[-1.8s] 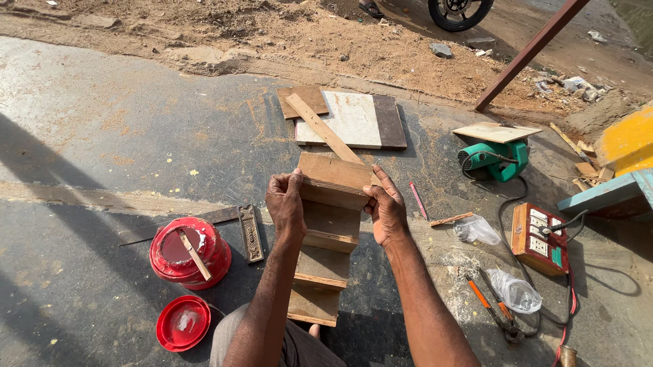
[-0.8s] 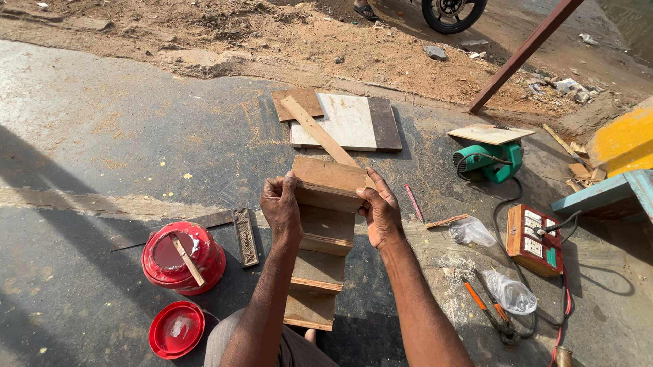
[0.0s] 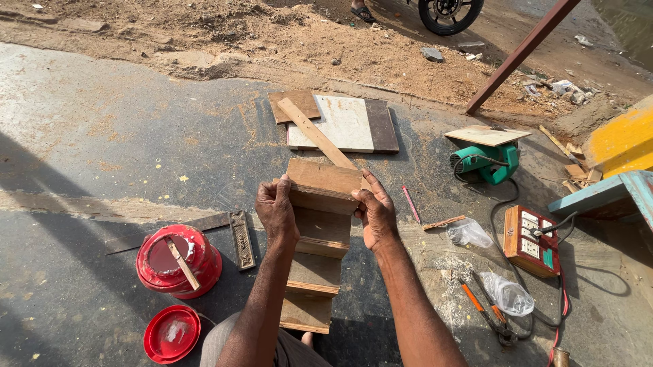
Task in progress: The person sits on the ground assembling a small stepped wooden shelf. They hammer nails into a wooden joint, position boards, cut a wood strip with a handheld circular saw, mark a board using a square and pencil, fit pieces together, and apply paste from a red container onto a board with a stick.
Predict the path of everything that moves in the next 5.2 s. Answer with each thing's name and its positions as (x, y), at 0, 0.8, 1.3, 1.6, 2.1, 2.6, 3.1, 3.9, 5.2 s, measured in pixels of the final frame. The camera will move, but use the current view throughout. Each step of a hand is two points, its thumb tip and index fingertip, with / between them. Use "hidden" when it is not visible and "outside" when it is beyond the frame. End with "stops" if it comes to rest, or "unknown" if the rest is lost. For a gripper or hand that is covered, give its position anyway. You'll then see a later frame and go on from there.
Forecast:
left hand: (283, 179)/(281, 189) (292, 171)/(298, 172) (299, 168)/(297, 155) (299, 169)/(297, 156) (297, 170)/(295, 157) (291, 188)/(288, 185) (292, 182)/(290, 189) (292, 182)/(291, 189) (287, 178)/(291, 170)
right hand: (356, 196)/(362, 173) (357, 196)/(363, 172) (360, 196)/(365, 172) (358, 194)/(366, 170) (318, 211)/(320, 162) (321, 210)/(322, 166) (321, 209)/(317, 167) (314, 206)/(323, 167) (313, 207)/(319, 167)

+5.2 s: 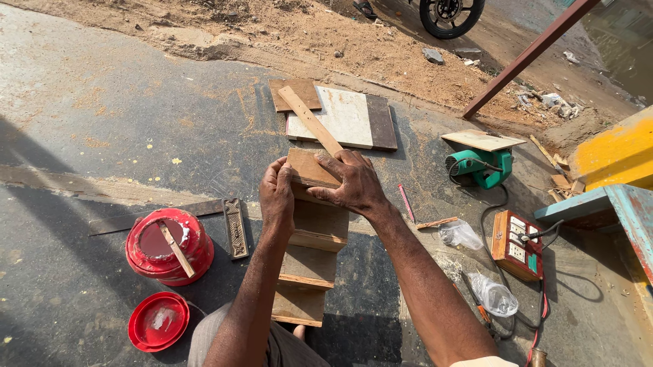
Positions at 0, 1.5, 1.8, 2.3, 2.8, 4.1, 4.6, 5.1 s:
small rectangular wooden board: (319, 169) (320, 168) (318, 168) (315, 167) (316, 168) (312, 166) (305, 166) (311, 166)
left hand: (285, 167)/(290, 159) (282, 168)/(282, 163) (279, 169)/(280, 171) (282, 170)/(278, 178) (280, 171)/(279, 178) (276, 172)/(274, 178) stops
right hand: (310, 199)/(319, 159) (357, 185)/(355, 177) (353, 185)/(353, 179) (351, 184)/(354, 181) (354, 186)/(350, 195) (349, 183)/(354, 167) (345, 181)/(348, 173) (347, 180)/(351, 184)

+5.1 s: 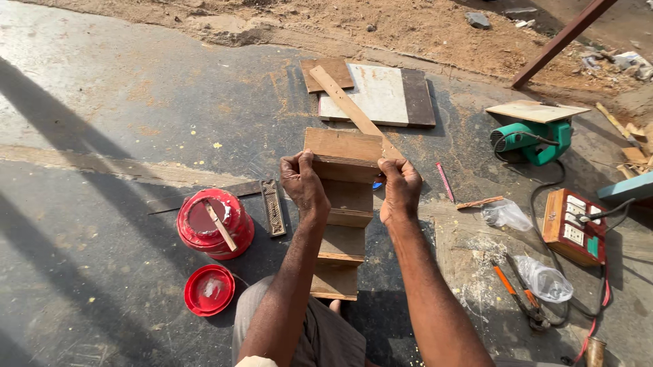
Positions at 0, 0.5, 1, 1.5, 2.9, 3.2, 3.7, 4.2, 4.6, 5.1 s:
right hand: (381, 160)/(384, 164) (382, 160)/(385, 163) (378, 160)/(384, 140) (377, 157)/(379, 143) (372, 164)/(374, 162) (373, 163)/(375, 161) (380, 159)/(381, 164) (381, 158)/(383, 159) stops

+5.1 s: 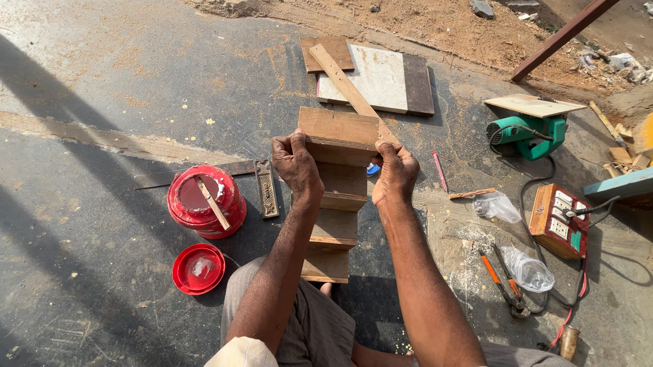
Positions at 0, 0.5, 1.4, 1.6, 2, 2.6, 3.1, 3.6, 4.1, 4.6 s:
stepped wooden shelf: (333, 208) (330, 209) (309, 236) stops
small rectangular wooden board: (339, 127) (340, 128) (390, 232) (395, 231) stops
thin wooden paste stick: (212, 204) (212, 204) (212, 204) (212, 204) (212, 204) (212, 204) (209, 200) (214, 189) (242, 183) (203, 186)
left hand: (295, 130)/(297, 143) (287, 131)/(296, 134) (382, 178)/(363, 183) (375, 185)/(359, 181) (341, 201)/(334, 189) (219, 212)/(219, 208) (357, 263)/(358, 258) (370, 264)/(371, 262) (379, 262)/(381, 263) (390, 263)/(381, 264)
right hand: (379, 142)/(381, 144) (377, 145)/(386, 135) (386, 253)/(392, 246) (383, 254)/(393, 248) (382, 247)/(395, 241) (367, 240)/(369, 234) (216, 196)/(224, 204) (226, 187)/(228, 190) (278, 183)/(275, 181) (228, 175)/(231, 168)

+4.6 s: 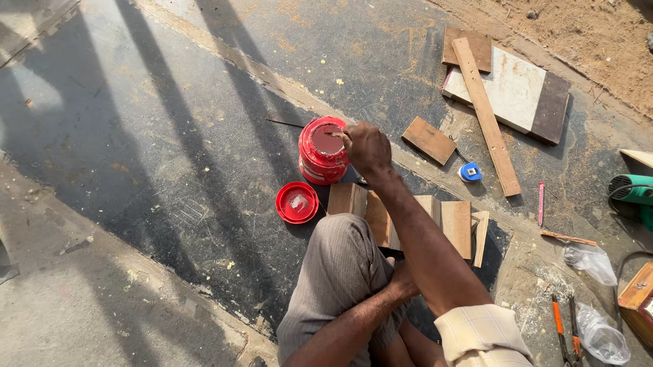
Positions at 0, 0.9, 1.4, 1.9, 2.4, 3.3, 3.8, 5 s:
small rectangular wooden board: (480, 238) (480, 238) (480, 238) (468, 231) (475, 234) (504, 228) (523, 240) (567, 256)
thin wooden paste stick: (339, 135) (375, 157) (581, 259) outside (593, 321) (554, 282) (522, 263) (595, 259)
left hand: (446, 270)/(435, 267) (421, 270)/(417, 267) (410, 271)/(406, 258) (447, 251)/(430, 235) (444, 242)/(434, 242) (441, 230)/(443, 215) (460, 239)/(462, 220) (479, 246)/(481, 226)
right hand: (339, 134)/(343, 129) (378, 159)/(374, 162) (553, 288)/(541, 279) outside (571, 345)/(561, 339) (549, 311)/(541, 296) (519, 290)/(520, 275) (571, 286)/(576, 274)

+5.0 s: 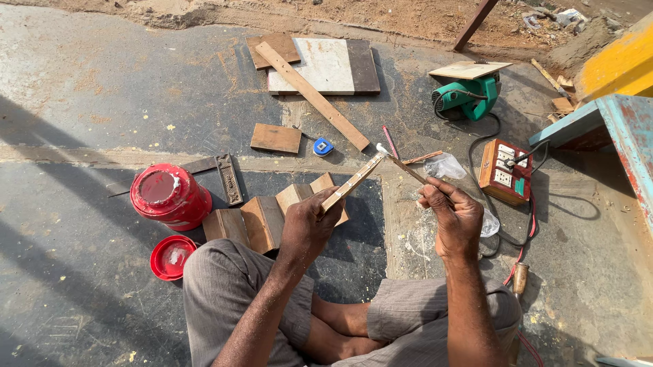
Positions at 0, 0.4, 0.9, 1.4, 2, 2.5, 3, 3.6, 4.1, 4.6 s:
thin wooden paste stick: (405, 168) (398, 175) (391, 190) (415, 169) (397, 178) (357, 214) (389, 201) (384, 193) (407, 178) (395, 179)
left hand: (342, 204)/(339, 187) (343, 203)/(339, 184) (345, 200)/(341, 181) (347, 200)/(345, 182) (349, 199)/(347, 182) (347, 197)/(344, 182) (349, 194)/(345, 180) (350, 190)/(348, 179) (342, 199)/(339, 183) (341, 200)/(339, 186)
right hand: (425, 194)/(426, 183) (419, 202)/(420, 189) (422, 210)/(423, 198) (433, 196)/(437, 183) (412, 217)/(415, 202) (388, 236)/(391, 220) (415, 231)/(415, 217) (395, 229)/(399, 215) (420, 207)/(427, 194) (414, 201)/(420, 191)

